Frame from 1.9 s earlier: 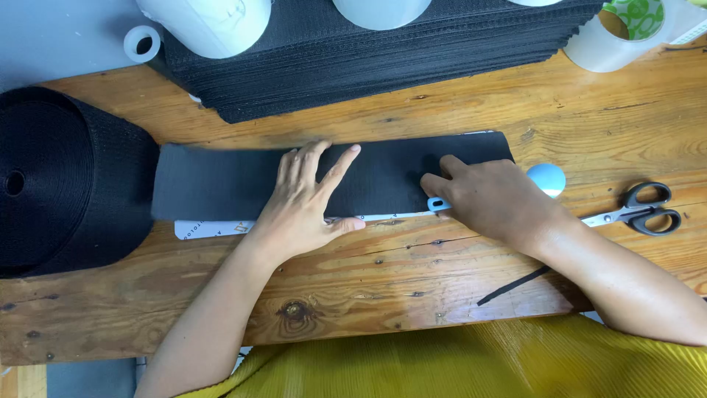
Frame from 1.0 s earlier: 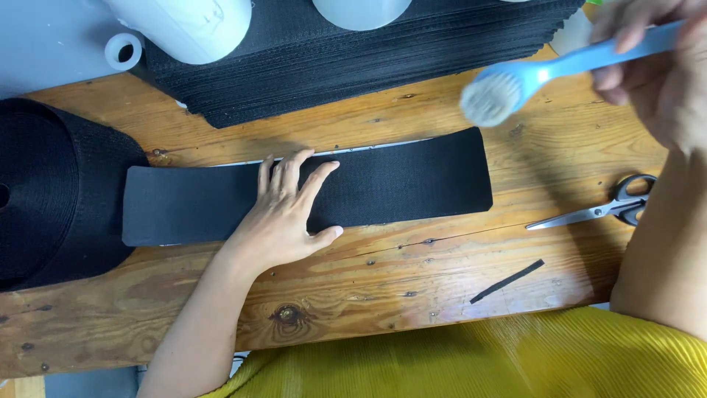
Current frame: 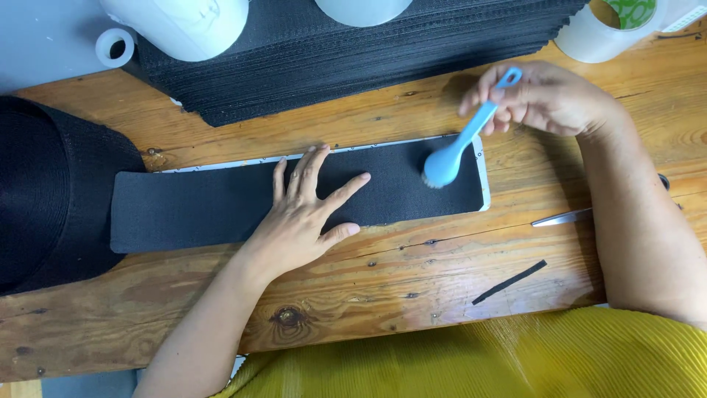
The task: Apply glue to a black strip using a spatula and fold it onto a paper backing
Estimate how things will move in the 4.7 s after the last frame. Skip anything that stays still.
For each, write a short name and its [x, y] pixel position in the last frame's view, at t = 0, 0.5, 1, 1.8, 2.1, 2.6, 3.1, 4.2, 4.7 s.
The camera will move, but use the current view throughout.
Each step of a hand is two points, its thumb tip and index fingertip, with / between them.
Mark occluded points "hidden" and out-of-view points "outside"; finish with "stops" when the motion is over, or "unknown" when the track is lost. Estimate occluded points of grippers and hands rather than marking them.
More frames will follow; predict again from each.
light blue plastic brush: [470, 130] [486, 104] [490, 108] [492, 122] [488, 123] [476, 105] [463, 99] [446, 119] [441, 108]
left hand: [355, 224]/[366, 176] [355, 224]/[366, 174] [356, 223]/[365, 175] [356, 223]/[365, 175] [356, 223]/[365, 174] [353, 223]/[365, 174] [356, 221]/[360, 167] [353, 222]/[360, 169] [357, 222]/[349, 160]
right hand: [492, 99]/[481, 102] [518, 62]/[509, 70] [516, 64]/[506, 78] [513, 80]/[505, 93] [507, 80]/[500, 93] [502, 60]/[495, 73] [493, 56]/[487, 69] [473, 86]/[467, 89] [469, 76]/[459, 84]

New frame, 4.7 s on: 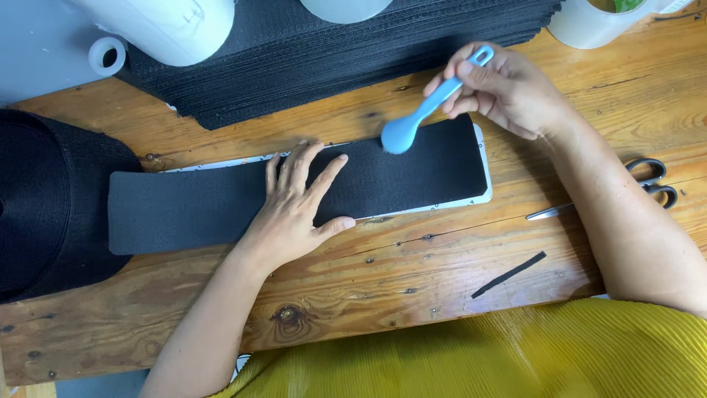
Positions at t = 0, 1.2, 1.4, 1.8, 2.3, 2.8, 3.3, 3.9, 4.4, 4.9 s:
light blue plastic brush: [433, 102] [422, 123] [428, 149] [423, 139] [409, 134] [409, 120] [395, 136] [396, 140] [403, 127] [401, 138]
wide black fabric strip: [300, 191] [318, 192] [322, 190] [331, 189] [341, 189] [346, 187] [345, 187] [350, 187] [355, 184] [359, 181]
white printed paper backing: [324, 187] [337, 187] [344, 188] [350, 186] [355, 186] [358, 185] [360, 185] [363, 185] [368, 183] [371, 181]
left hand: [353, 219]/[343, 158] [353, 220]/[347, 159] [358, 223]/[349, 161] [356, 222]/[349, 160] [354, 225]/[349, 162] [350, 224]/[344, 157] [352, 224]/[332, 155] [355, 224]/[335, 154] [364, 228]/[330, 145] [364, 228]/[328, 142]
right hand: [460, 68]/[450, 77] [448, 90]/[439, 97] [443, 121]/[434, 135] [441, 110]/[430, 123] [430, 104]/[421, 113] [430, 91]/[417, 103] [414, 116]/[403, 122] [416, 122]/[404, 125] [423, 100]/[417, 105] [416, 107]/[411, 118]

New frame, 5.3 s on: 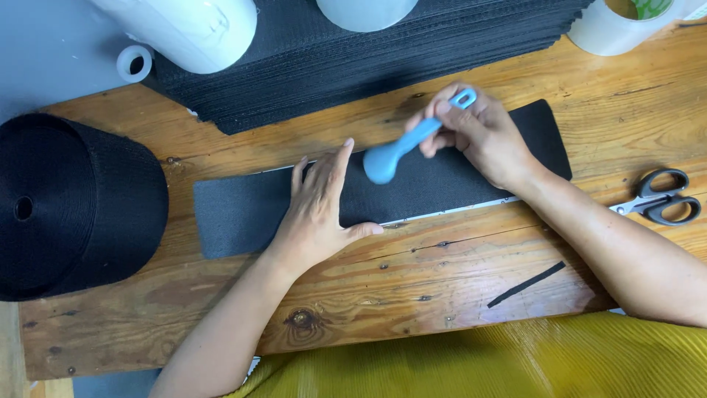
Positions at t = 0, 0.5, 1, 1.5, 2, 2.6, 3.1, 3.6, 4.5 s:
light blue plastic brush: [414, 137] [412, 148] [416, 143] [411, 142] [418, 130] [423, 171] [428, 194] [422, 169] [423, 125]
wide black fabric strip: [383, 185] [389, 183] [393, 182] [407, 186] [408, 187] [437, 176] [440, 174] [440, 174] [454, 180]
white printed paper backing: [394, 185] [400, 183] [404, 182] [416, 186] [416, 186] [430, 180] [433, 179] [433, 179] [446, 184]
left hand: [384, 232]/[347, 146] [388, 231]/[352, 140] [379, 226]/[352, 141] [390, 232]/[357, 150] [385, 233]/[358, 151] [357, 227]/[345, 145] [354, 228]/[339, 145] [355, 229]/[343, 146] [369, 232]/[356, 152]
right hand: [441, 105]/[433, 117] [433, 111]/[420, 120] [437, 108]/[427, 114] [437, 109]/[429, 122] [444, 99]/[438, 108] [431, 129]/[431, 138] [428, 170]/[432, 180] [433, 140]/[428, 149] [448, 94]/[441, 105]

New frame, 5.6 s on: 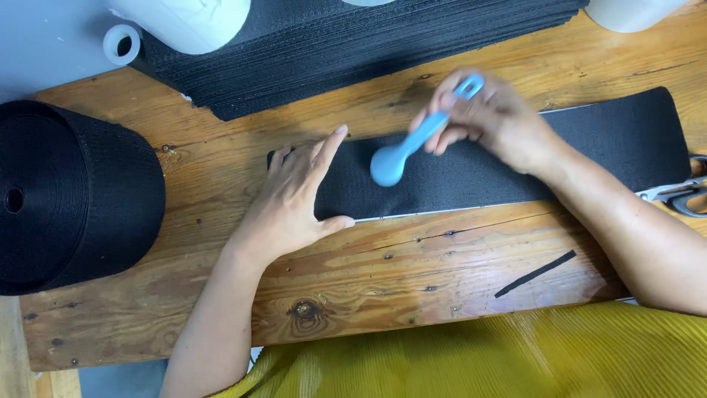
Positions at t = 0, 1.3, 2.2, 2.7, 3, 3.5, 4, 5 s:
light blue plastic brush: [423, 132] [412, 147] [428, 108] [404, 167] [416, 120] [408, 125] [398, 147] [377, 162]
wide black fabric strip: [473, 168] [498, 159] [500, 159] [508, 151] [514, 150] [521, 148] [517, 140] [516, 135]
white printed paper backing: [470, 168] [482, 159] [487, 155] [491, 144] [496, 142] [502, 140] [506, 140] [513, 141]
left hand: [350, 222]/[341, 130] [380, 227]/[363, 142] [346, 239]/[348, 144] [357, 238]/[348, 138] [363, 236]/[353, 139] [376, 240]/[358, 139] [357, 235]/[347, 140] [347, 236]/[341, 139]
right hand: [442, 102]/[439, 110] [429, 122]/[423, 134] [452, 79]/[447, 89] [419, 139]/[411, 150] [441, 96]/[434, 102] [433, 103]/[426, 109] [419, 122]/[414, 129] [393, 155]/[369, 155]

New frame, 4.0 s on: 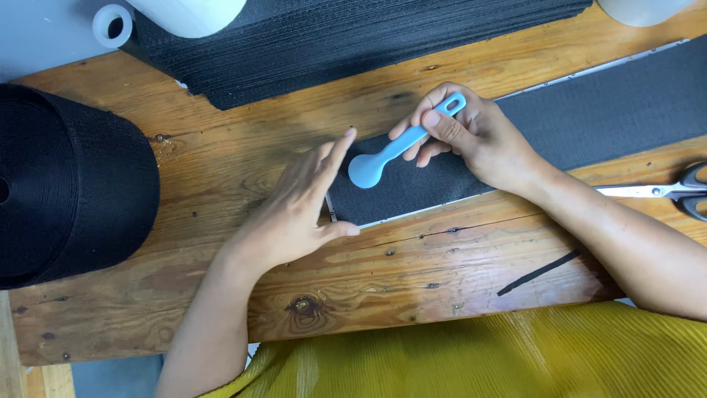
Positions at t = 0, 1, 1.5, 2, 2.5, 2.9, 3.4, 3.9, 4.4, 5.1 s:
light blue plastic brush: [403, 142] [381, 157] [377, 164] [388, 167] [406, 129] [408, 160] [425, 107] [417, 118] [414, 148] [419, 118]
wide black fabric strip: [528, 136] [527, 131] [525, 129] [525, 129] [516, 122] [495, 129] [476, 125] [445, 128] [421, 139] [410, 158]
white printed paper backing: [517, 136] [524, 137] [522, 136] [522, 136] [521, 147] [502, 155] [475, 159] [447, 165] [430, 170] [423, 162]
left hand: [358, 231]/[351, 133] [348, 232]/[344, 132] [345, 233]/[337, 124] [345, 230]/[336, 127] [355, 233]/[341, 135] [331, 229]/[322, 148] [347, 210]/[322, 135] [330, 220]/[316, 139] [351, 207]/[336, 139] [352, 208]/[340, 137]
right hand: [426, 116]/[421, 123] [399, 149]/[373, 149] [397, 153]/[374, 156] [405, 141]/[386, 158] [429, 107]/[415, 115] [419, 130]/[413, 145] [453, 80]/[439, 93] [445, 89]/[431, 102] [430, 117]/[420, 125] [443, 96]/[431, 105]

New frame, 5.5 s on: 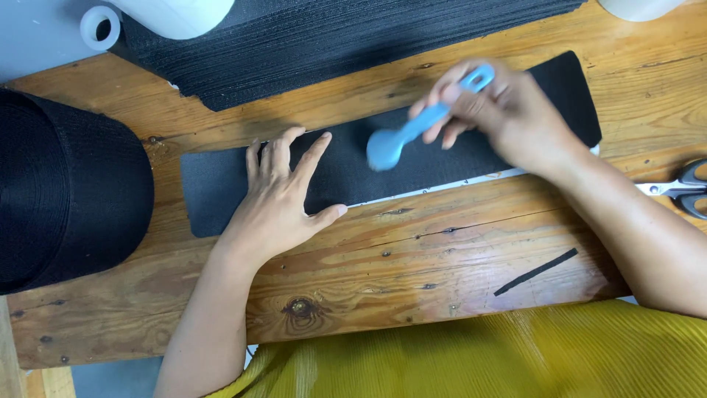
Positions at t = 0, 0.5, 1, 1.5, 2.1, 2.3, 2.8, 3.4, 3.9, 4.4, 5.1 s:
light blue plastic brush: [425, 119] [421, 141] [468, 129] [509, 90] [553, 51] [571, 84] [541, 75] [486, 70] [441, 99] [431, 106] [425, 136]
wide black fabric strip: [391, 155] [374, 166] [366, 167] [361, 166] stops
white printed paper backing: [409, 156] [401, 157] [397, 158] stops
left hand: [341, 207]/[327, 135] [358, 210]/[338, 136] [349, 211]/[332, 141] stops
right hand: [443, 93]/[437, 101] [433, 106]/[425, 124] [476, 87]/[467, 111] [528, 43]/[519, 65] outside/[566, 25] [593, 19]/[583, 44] [571, 15]/[553, 48] [517, 26]/[501, 46] [467, 62]/[454, 78] [459, 69]/[448, 85] [440, 105]/[429, 119]

